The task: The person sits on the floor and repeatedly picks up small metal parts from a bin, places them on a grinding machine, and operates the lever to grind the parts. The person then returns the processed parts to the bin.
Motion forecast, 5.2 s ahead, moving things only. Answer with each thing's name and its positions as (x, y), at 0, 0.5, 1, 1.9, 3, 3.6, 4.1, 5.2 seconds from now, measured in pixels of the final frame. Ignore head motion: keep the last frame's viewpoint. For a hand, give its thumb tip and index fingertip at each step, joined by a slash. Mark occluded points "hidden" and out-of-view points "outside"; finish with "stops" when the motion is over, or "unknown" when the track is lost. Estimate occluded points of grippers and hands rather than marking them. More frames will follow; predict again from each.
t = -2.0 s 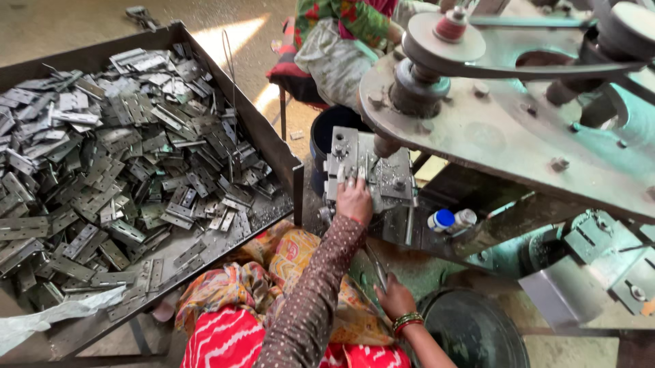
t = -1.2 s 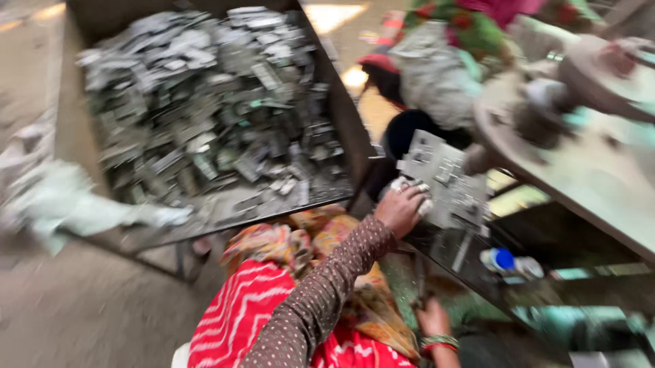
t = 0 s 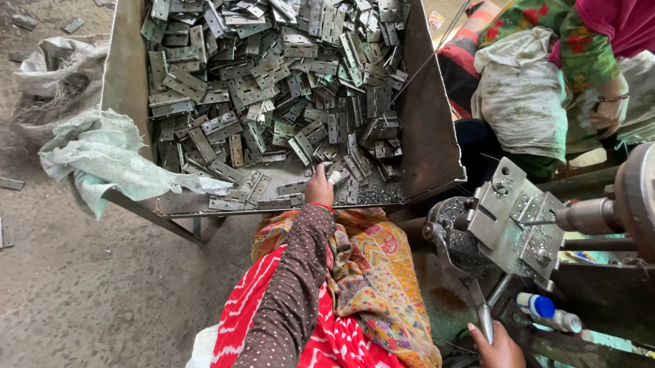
steel machine lever: (482, 313) (483, 325) (468, 316) (449, 318) (460, 308) (460, 308) (446, 310) (472, 315)
small steel hinge: (336, 174) (367, 195) (519, 261) (521, 215) (518, 204) (526, 198) (516, 198) (506, 246)
left hand: (329, 180)/(324, 166) (356, 209)/(361, 193) (507, 291)/(513, 283) (493, 254)/(492, 248) (494, 238)/(486, 238) (491, 240)/(487, 240) (496, 229)/(491, 226) (498, 252)/(504, 240)
right hand: (471, 326)/(484, 327) (463, 319)/(478, 316) (454, 324)/(471, 328) (440, 331)/(452, 334) (444, 323)/(461, 328) (442, 323)/(460, 329) (437, 322)/(451, 322) (463, 325)/(478, 332)

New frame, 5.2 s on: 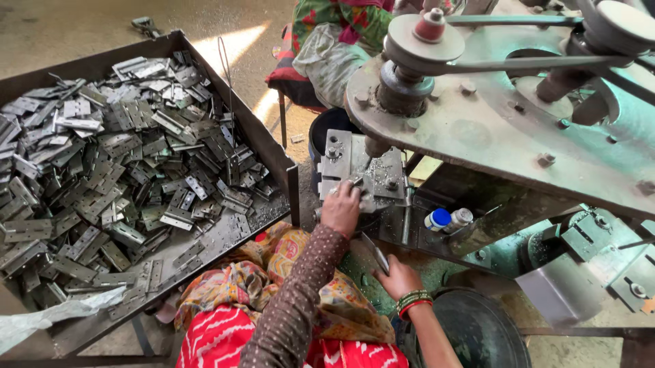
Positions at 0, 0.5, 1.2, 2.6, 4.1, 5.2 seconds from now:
steel machine lever: (377, 255) (379, 255) (377, 256) (375, 267) (409, 253) (380, 257)
small steel hinge: (358, 187) (346, 186) (360, 189) (356, 153) hidden hidden
left hand: (356, 195)/(355, 184) (344, 200)/(338, 184) (357, 210)/(355, 201) (357, 190)/(356, 189) (190, 222)/(164, 218) (286, 179)/(271, 170)
right hand: (373, 267)/(390, 264) (372, 269)/(390, 266) (370, 270)/(387, 265) (369, 281)/(383, 273) (397, 268)/(410, 259) (373, 273)/(391, 270)

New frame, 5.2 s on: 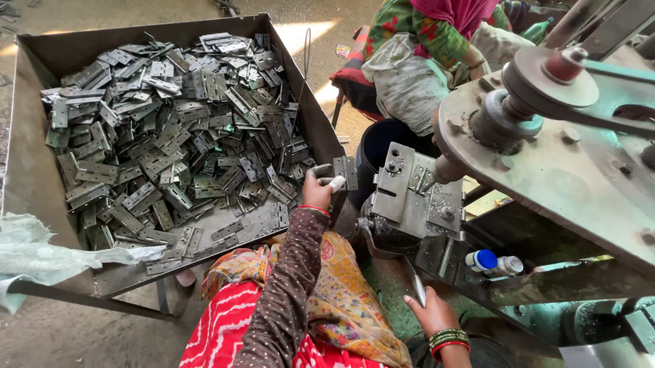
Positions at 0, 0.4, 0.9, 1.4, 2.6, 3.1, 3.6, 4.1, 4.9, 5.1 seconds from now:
steel machine lever: (417, 284) (418, 285) (418, 281) (411, 287) (418, 280) (413, 289) (409, 294) (429, 277) (426, 280) (426, 286)
small steel hinge: (345, 174) (379, 193) (413, 209) (420, 174) (419, 167) (416, 182) (416, 175) (421, 219) (391, 204) (392, 207)
left hand: (340, 183)/(327, 170) (382, 202)/(373, 177) (409, 230)/(407, 222) (412, 212)/(411, 208) (412, 203)/(409, 205) (411, 212)/(410, 210) (409, 199)/(406, 201) (416, 239)/(417, 227) (382, 211)/(380, 186) (395, 233)/(383, 207)
right hand: (407, 299)/(425, 300) (406, 294)/(424, 293) (405, 294)/(424, 293) (403, 298)/(417, 304) (406, 297)/(421, 297) (403, 302)/(421, 302) (399, 303)/(414, 303) (424, 285)/(441, 275) (422, 288)/(433, 280) (414, 293)/(429, 282)

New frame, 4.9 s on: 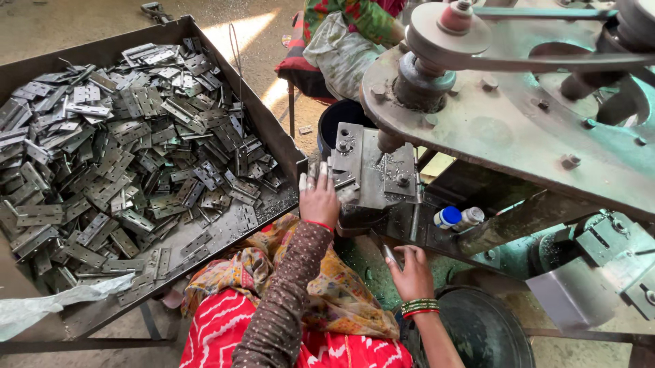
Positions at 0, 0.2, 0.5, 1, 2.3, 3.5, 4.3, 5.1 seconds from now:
small steel hinge: (343, 187) (345, 190) (371, 200) (371, 176) (366, 154) hidden hidden hidden
yellow patterned cloth: (307, 276) (307, 276) (307, 276) (307, 276) (307, 276) (261, 287) (246, 345) (273, 322)
left hand: (336, 196)/(329, 172) (352, 214)/(335, 191) (377, 220)/(365, 205) (370, 187)/(368, 186) (370, 187)/(368, 188) (188, 276)/(183, 267) outside (176, 288)/(172, 267)
right hand: (389, 261)/(398, 251) (383, 267)/(396, 254) (379, 273)/(398, 257) (381, 275)/(400, 268) (381, 276)/(399, 269) (301, 332)/(291, 316) outside (287, 340)/(284, 345)

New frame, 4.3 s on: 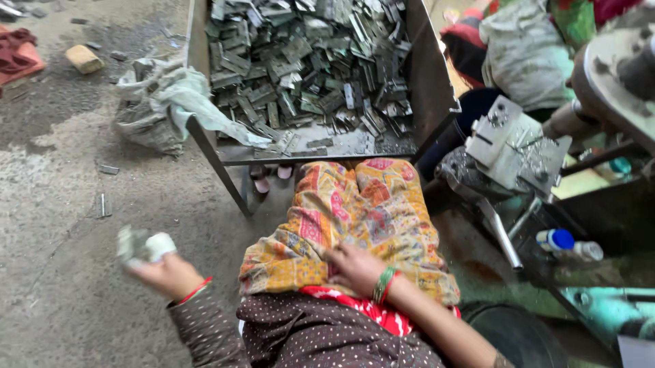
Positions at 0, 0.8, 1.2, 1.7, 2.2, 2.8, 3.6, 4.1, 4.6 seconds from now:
small steel hinge: hidden hidden (317, 156) (315, 156) (309, 155) (312, 153) (393, 206) stops
yellow patterned cloth: (348, 235) (365, 236) stops
left hand: (160, 243)/(130, 240) (298, 174)/(303, 157) (302, 160)/(307, 148) (306, 161)/(309, 152) (307, 160)/(302, 152) (297, 157)/(297, 149) (392, 207)/(399, 195) (381, 205)/(379, 194) (385, 210)/(380, 199)
right hand: (329, 277)/(324, 249) (378, 253)/(372, 256) (368, 239)/(361, 239) (371, 231)/(361, 230) (372, 228)/(362, 228) (375, 226)/(364, 227) (402, 207)/(394, 206) stops

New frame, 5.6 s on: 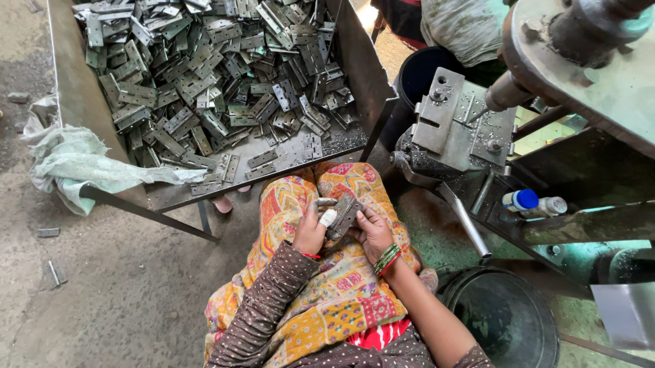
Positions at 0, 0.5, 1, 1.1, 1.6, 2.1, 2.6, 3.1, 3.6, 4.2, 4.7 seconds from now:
steel machine lever: (466, 222) (466, 222) (466, 222) (466, 222) (448, 216) (429, 234) (431, 237) (443, 222) (438, 227) (432, 232) (457, 226)
small steel hinge: (343, 217) (378, 219) (459, 161) (464, 154) (453, 139) (462, 113) (463, 106) (467, 98) (463, 113) (464, 108) (463, 167)
left hand: (330, 213)/(326, 203) (366, 230)/(378, 216) (460, 180)/(470, 164) (455, 183)/(458, 164) (444, 158)/(442, 155) (443, 160)/(441, 159) (447, 148)/(442, 150) (445, 151)/(440, 150) (450, 138)/(445, 140) (453, 138)/(447, 137) (450, 182)/(453, 171)
right hand: (359, 212)/(349, 208) (398, 223)/(386, 216) (452, 261)/(443, 249) (450, 267)/(445, 254) (434, 230)/(455, 212) (420, 249)/(434, 248) (425, 247)/(443, 245) (428, 242)/(449, 241) (428, 241)/(447, 241) (424, 244)/(441, 245) (461, 227)/(477, 221)

